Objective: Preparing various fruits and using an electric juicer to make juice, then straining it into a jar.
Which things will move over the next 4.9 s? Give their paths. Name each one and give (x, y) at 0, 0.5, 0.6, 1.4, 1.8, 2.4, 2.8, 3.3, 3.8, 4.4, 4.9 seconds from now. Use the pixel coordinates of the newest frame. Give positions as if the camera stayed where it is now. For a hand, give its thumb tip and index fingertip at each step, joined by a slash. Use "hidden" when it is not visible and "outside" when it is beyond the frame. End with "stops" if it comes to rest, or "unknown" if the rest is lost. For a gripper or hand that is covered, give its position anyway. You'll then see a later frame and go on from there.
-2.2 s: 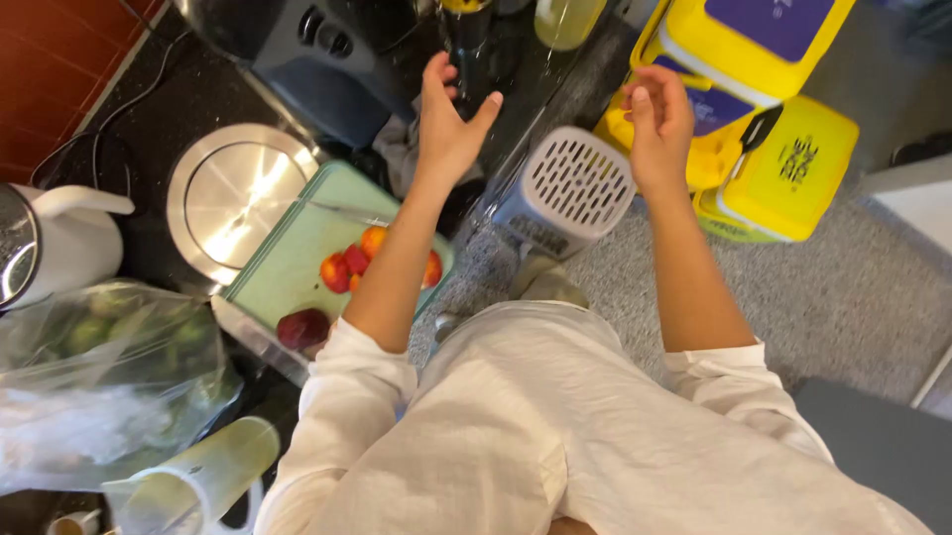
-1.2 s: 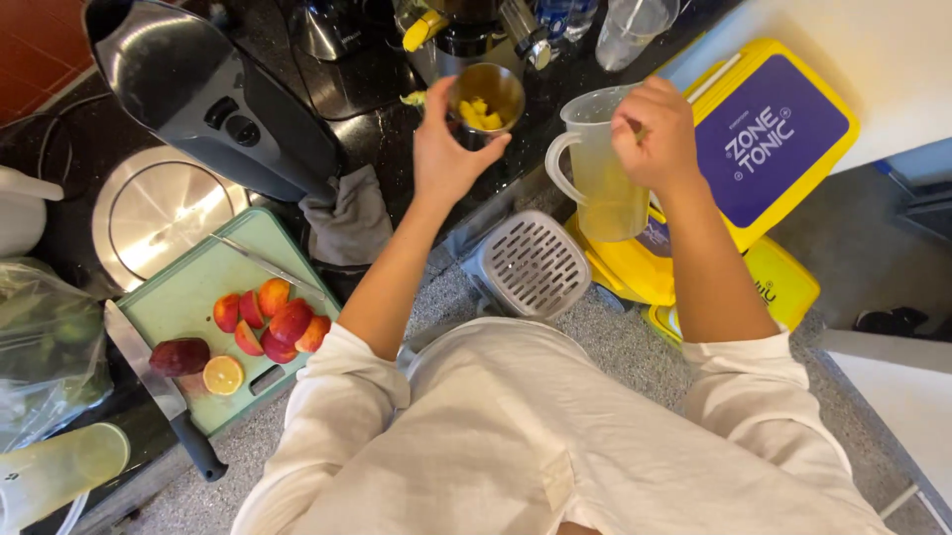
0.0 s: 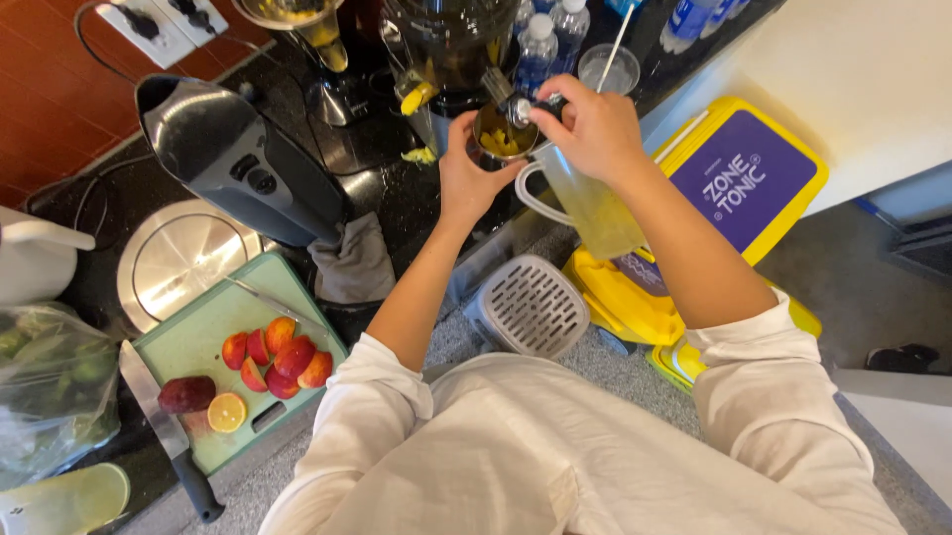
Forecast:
steel cup of yellow pulp: (503, 138) (503, 142) (502, 142) (485, 163) (416, 185) (411, 171) (379, 170) stops
clear plastic juice pitcher: (592, 193) (585, 210) (583, 211) (572, 185) (519, 152) (523, 145) stops
juicer spout cap: (522, 110) (524, 113) (521, 115) (539, 145) stops
dark red beetroot: (187, 395) (187, 395) (187, 395) (187, 395) (187, 395) (187, 395) (187, 395) (187, 395) (159, 446) (124, 421) (228, 356)
left hand: (524, 164)/(479, 116) (525, 166)/(483, 116) (524, 167)/(482, 116) (506, 194)/(465, 144) (442, 204)/(391, 176) (435, 196)/(360, 173) (271, 394)/(234, 392) (187, 470)/(127, 454) (166, 475)/(111, 459) (158, 428)/(126, 396) (253, 341)/(243, 312)
right hand: (531, 118)/(546, 108) (537, 141)/(529, 124) (534, 142)/(527, 127) (582, 139)/(603, 165) (507, 151)/(537, 157) (532, 242)/(531, 222) (390, 353)/(379, 343) (185, 454)/(119, 443) (215, 427)/(155, 430) (169, 436)/(110, 399) (262, 378)/(208, 334)

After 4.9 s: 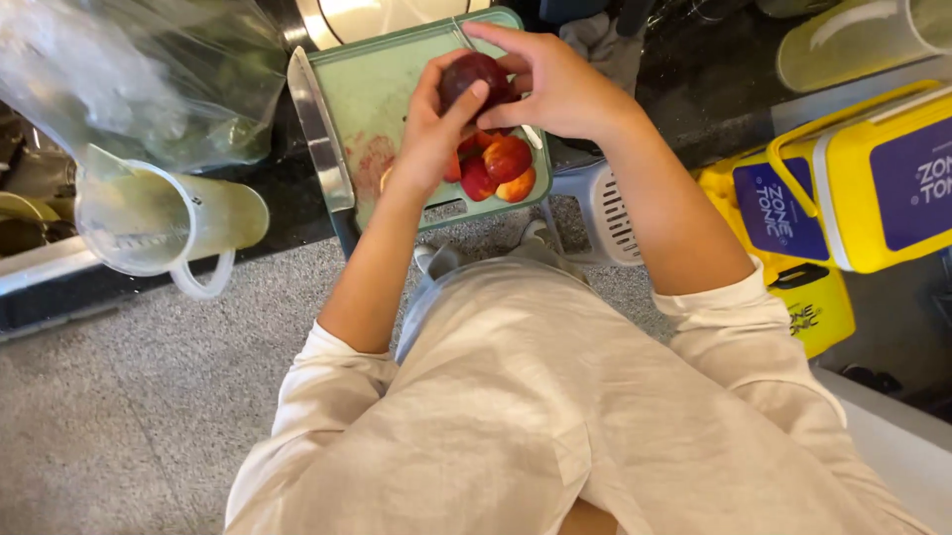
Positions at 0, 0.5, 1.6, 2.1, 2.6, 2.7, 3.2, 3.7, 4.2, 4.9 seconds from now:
dark red beetroot: (472, 85) (390, 98) outside outside outside outside outside outside hidden hidden
left hand: (480, 88)/(468, 53) (395, 85)/(367, 77) outside unknown
right hand: (484, 132)/(458, 47) (411, 80)/(393, 69) outside unknown

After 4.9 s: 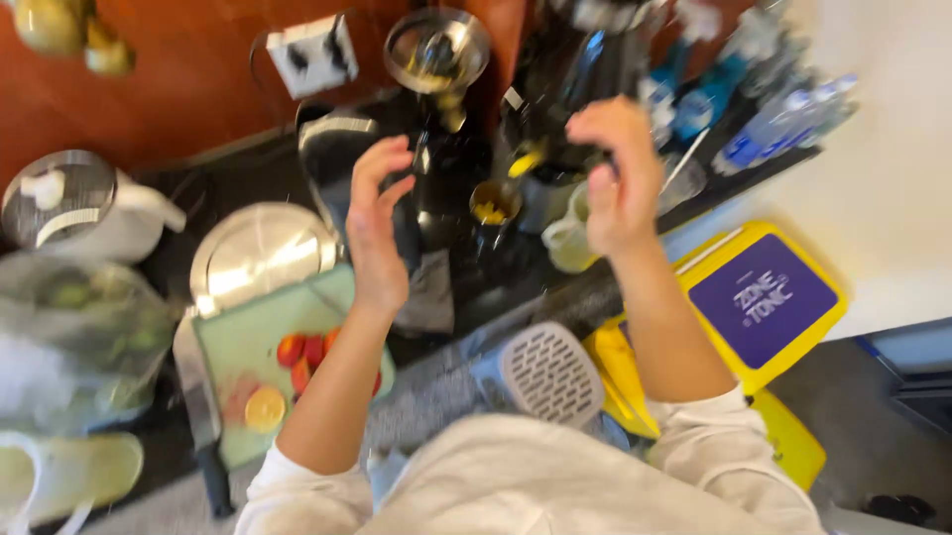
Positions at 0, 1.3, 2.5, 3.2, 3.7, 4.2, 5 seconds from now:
small beetroot sliver: hidden hidden (488, 322) (674, 231) hidden hidden hidden
lemon slice: (265, 409) (275, 418) (282, 359) (478, 299) (580, 84) outside hidden
left hand: (365, 199)/(404, 159) (277, 438)/(267, 396) (245, 353)/(286, 330) (459, 279)/(493, 273) (584, 75)/(581, 36) outside unknown
right hand: (598, 167)/(580, 134) (316, 411)/(312, 405) (486, 326)/(496, 315) (673, 237)/(674, 227) unknown

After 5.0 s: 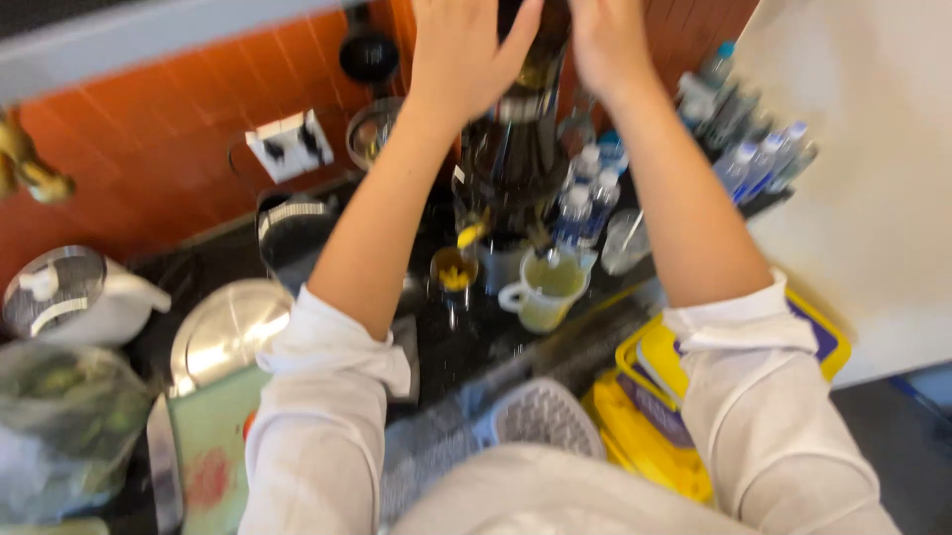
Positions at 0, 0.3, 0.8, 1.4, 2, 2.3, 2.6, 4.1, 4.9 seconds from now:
bunch of red apple wedges: (274, 431) (274, 431) (274, 431) (274, 431) (274, 431) (268, 481) (268, 474) (218, 505) (229, 494)
bunch of red-orange apple wedges: (322, 437) (322, 437) (322, 437) (322, 437) (322, 437) (310, 465) (314, 460) (337, 444) (364, 428)

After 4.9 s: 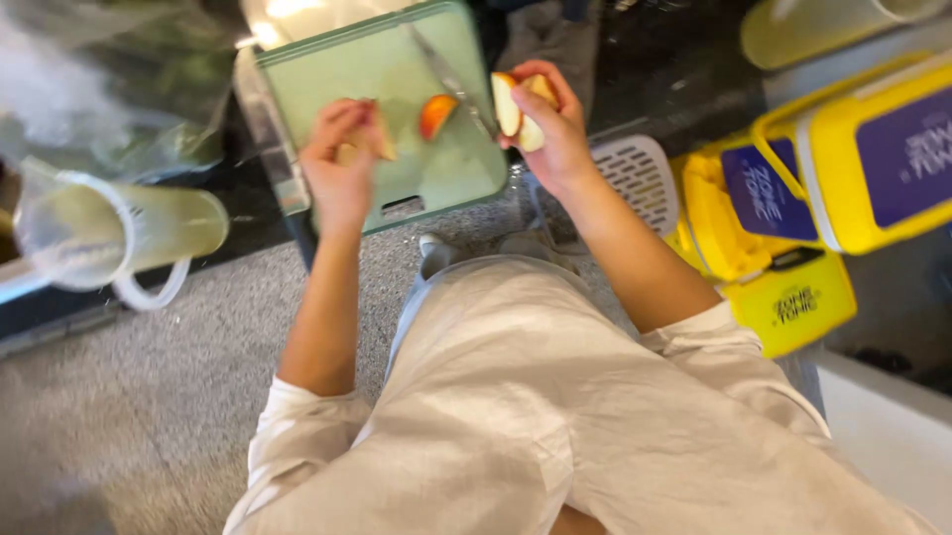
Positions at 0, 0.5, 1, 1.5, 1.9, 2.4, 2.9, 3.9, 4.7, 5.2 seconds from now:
bunch of red apple wedges: (357, 134) outside outside hidden hidden hidden hidden hidden hidden hidden
bunch of red-orange apple wedges: (521, 110) (876, 3) hidden hidden hidden hidden hidden hidden hidden hidden
single apple wedge: hidden (424, 119) (424, 119) (424, 119) (424, 119) (424, 119) (424, 119) (295, 139) hidden hidden
single apple wedge: (436, 114) (436, 114) hidden hidden hidden hidden hidden (374, 118) outside hidden
left hand: (374, 134)/(369, 116) outside unknown
right hand: (519, 93)/(520, 73) outside unknown

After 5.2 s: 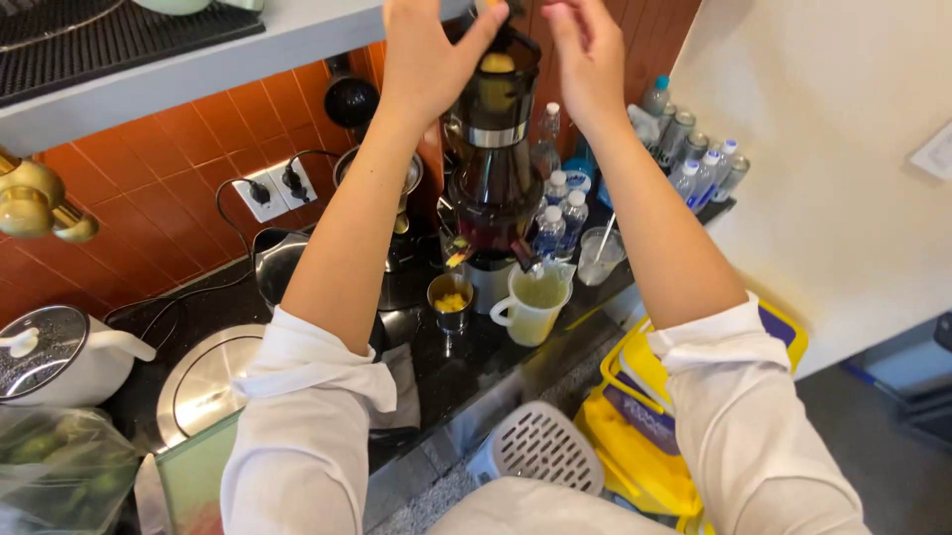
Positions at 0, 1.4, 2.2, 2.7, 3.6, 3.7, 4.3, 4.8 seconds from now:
right hand: (552, 10)/(552, 1) (588, 121)/(579, 102) (456, 484)/(457, 479) outside outside outside outside outside

